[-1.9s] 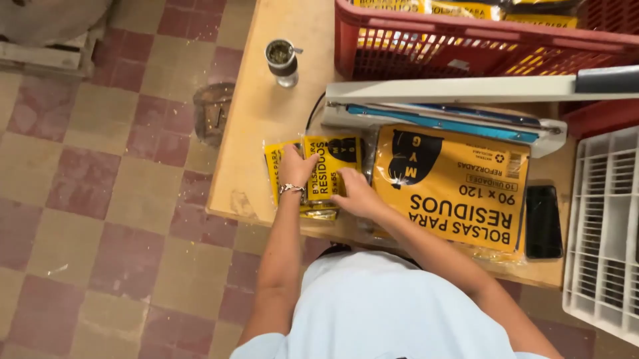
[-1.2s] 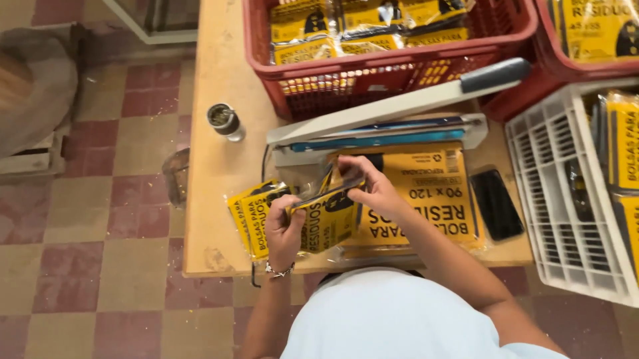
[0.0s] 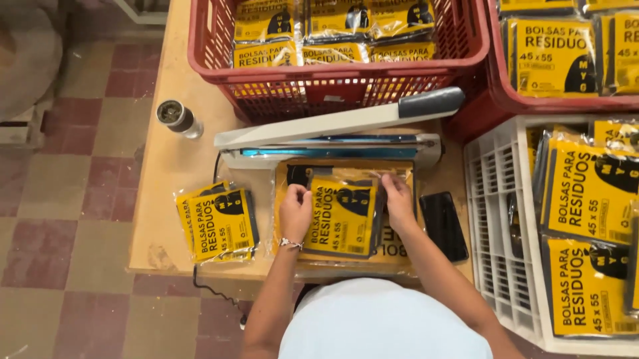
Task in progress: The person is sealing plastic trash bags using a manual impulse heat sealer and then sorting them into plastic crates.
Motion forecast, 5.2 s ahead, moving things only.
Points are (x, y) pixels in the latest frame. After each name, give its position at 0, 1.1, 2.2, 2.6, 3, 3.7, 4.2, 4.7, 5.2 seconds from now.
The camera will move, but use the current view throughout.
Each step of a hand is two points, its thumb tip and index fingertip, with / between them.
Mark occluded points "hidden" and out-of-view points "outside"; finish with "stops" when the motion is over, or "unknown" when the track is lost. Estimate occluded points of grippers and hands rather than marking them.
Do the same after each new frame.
heat sealer lever arm with dark grip: (341, 121) (341, 121) (341, 121) (341, 126) (325, 138) (329, 137) (327, 136) (327, 134) (325, 129)
small yellow trash bag pack: (341, 216) (300, 180) (295, 177) stops
small yellow trash bag pack: (357, 204) (373, 181) (367, 177) stops
left hand: (311, 195)/(309, 196) (269, 160)/(263, 157) (336, 193)/(325, 163) (360, 218)/(358, 176) (356, 215)/(354, 178) (273, 174)/(259, 170) (275, 174)/(275, 173) (278, 174)/(276, 173) (278, 170)/(266, 168)
right hand: (382, 175)/(377, 180) (397, 148)/(404, 137) (331, 175)/(332, 155) (358, 108)/(380, 110) (355, 127)/(369, 125) (352, 124)/(369, 120) (351, 123)/(369, 121) (350, 121)/(372, 124) (351, 121)/(367, 109)

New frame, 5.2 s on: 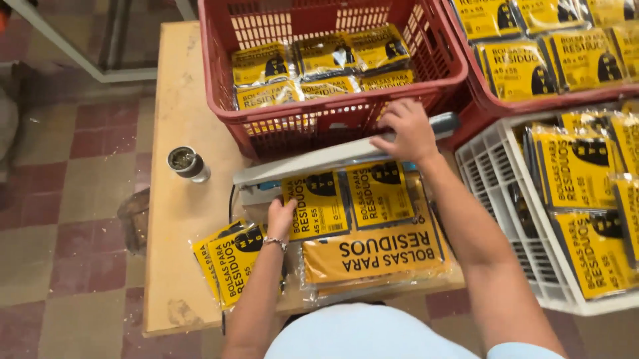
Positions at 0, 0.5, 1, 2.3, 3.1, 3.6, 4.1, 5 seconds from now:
heat sealer lever arm with dark grip: (347, 153) (361, 142) stops
small yellow trash bag pack: (316, 203) (345, 219) (410, 210) hidden hidden hidden hidden hidden
small yellow trash bag pack: (380, 193) (378, 195) (428, 207) hidden hidden hidden hidden hidden
small yellow trash bag pack: (242, 261) (242, 261) hidden (255, 252) (245, 262) (329, 251) (354, 233) (319, 206)
small yellow trash bag pack: hidden hidden hidden hidden (258, 270) (337, 254) (366, 231) (383, 193)
left hand: (305, 198)/(287, 199) (320, 216)/(324, 214) (389, 204)/(390, 196) (227, 237)/(203, 249) (228, 241)/(227, 242) (291, 221)/(295, 216) (321, 214)/(323, 216) (284, 188)/(285, 189)
right hand: (370, 143)/(383, 130) (384, 198)/(391, 185) (458, 237)/(441, 211) (478, 202)/(462, 186) (308, 259)/(301, 241) (348, 240)/(346, 229) (396, 198)/(382, 203) (397, 169)/(403, 158)

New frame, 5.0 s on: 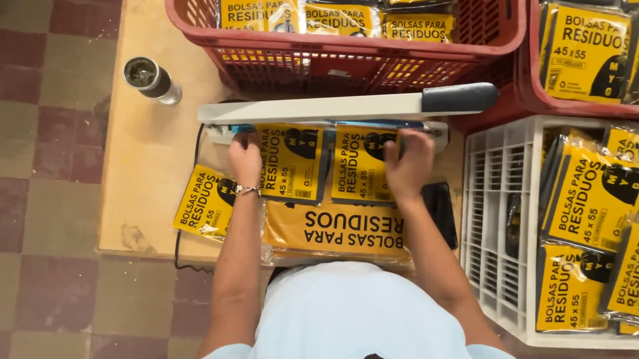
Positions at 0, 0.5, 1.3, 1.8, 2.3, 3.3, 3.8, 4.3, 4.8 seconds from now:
heat sealer lever arm with dark grip: (349, 106) (349, 106) (326, 118) (329, 118) (331, 120) (323, 121) (346, 111) stops
small yellow trash bag pack: (291, 164) (291, 163) (291, 162) (290, 162) (290, 162) (287, 163) (285, 182) (333, 190) (423, 246)
small yellow trash bag pack: (365, 165) (367, 167) (366, 167) (366, 167) (366, 167) (366, 167) (364, 166) (356, 174) (419, 220)
left hand: (255, 136)/(257, 136) (256, 136)/(258, 136) (258, 140)/(259, 142) (263, 155)/(259, 155) (265, 161)/(265, 155) (272, 158)/(262, 151) (269, 177)/(276, 167) (312, 188)/(316, 172) (404, 205)/(406, 187)
right hand: (385, 144)/(396, 133) (335, 173)/(345, 145) (370, 107)/(384, 109) (361, 113)/(386, 107) (364, 115)/(387, 112) (365, 118)/(383, 111) (379, 165)/(404, 155) (379, 188)/(383, 173) (428, 250)/(446, 226)

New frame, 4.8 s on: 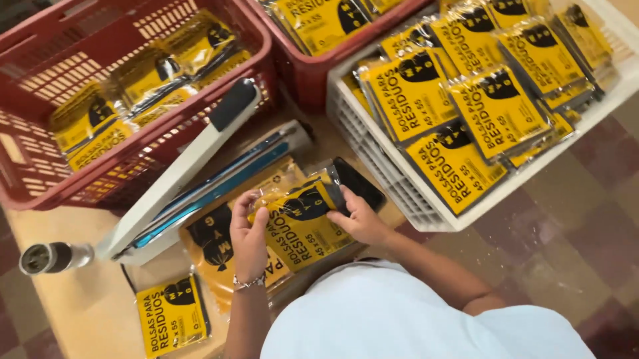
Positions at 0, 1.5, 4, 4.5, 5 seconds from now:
small yellow trash bag pack: (172, 316) (187, 294) (147, 334) stops
small yellow trash bag pack: hidden hidden hidden (130, 292) (173, 312)
small yellow trash bag pack: hidden hidden hidden (135, 300) (177, 316)
bunch of yellow trash bag packs: hidden hidden hidden (132, 298) (182, 317)
left hand: (266, 206)/(257, 192) (162, 293)/(143, 308) (124, 358)/(128, 354) outside/(108, 357) (172, 348)/outside
right hand: (319, 222)/(321, 194) (347, 141)/(337, 122) unknown

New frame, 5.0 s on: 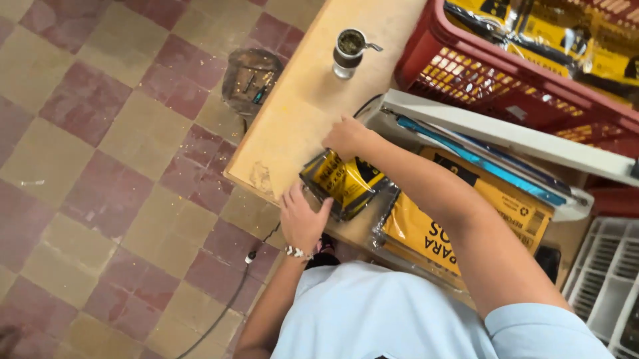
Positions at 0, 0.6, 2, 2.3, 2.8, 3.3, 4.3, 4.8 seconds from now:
small yellow trash bag pack: (347, 179) (347, 162) (436, 203) (452, 234) (445, 220) (443, 222) (416, 185) (420, 181)
small yellow trash bag pack: (345, 184) (347, 174) (451, 197) (470, 225) (488, 233) (492, 227) (501, 217) (502, 214)
bunch of yellow trash bag packs: (342, 187) (343, 186) (356, 185) stops
left hand: (333, 202)/(302, 183) (342, 167)/(320, 148) (376, 174)/(363, 156) (439, 205)/(437, 204) (443, 199)/(445, 196) (447, 195)/(446, 195) (418, 140)/(415, 141) (422, 146)/(411, 141)
right hand: (344, 158)/(329, 150) (364, 198)/(372, 188) (463, 213)/(473, 205) (514, 237)/(508, 234) (523, 237)/(530, 235) (474, 265)/(477, 262) (551, 202)/(558, 202) (560, 196)/(568, 196)

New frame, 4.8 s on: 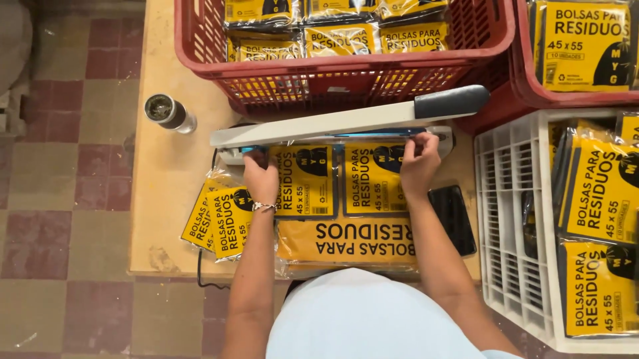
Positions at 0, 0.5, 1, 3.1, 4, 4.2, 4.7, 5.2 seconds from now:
heat sealer lever arm with dark grip: (350, 119) (350, 119) (350, 119) (341, 135) (331, 132) (331, 132) (332, 135) (341, 128)
left hand: (273, 155)/(263, 155) (332, 185)/(319, 161) (342, 184)/(326, 155) (156, 354)/outside (278, 184)/(255, 169) (277, 181)/(258, 170) (281, 176)/(265, 166) (282, 175)/(280, 169)
right hand: (411, 140)/(416, 137) (356, 201)/(367, 166) (347, 202)/(358, 165) (379, 126)/(387, 122) (366, 122)/(385, 115) (366, 122)/(386, 116) (368, 125)/(385, 118) (391, 128)/(389, 125)

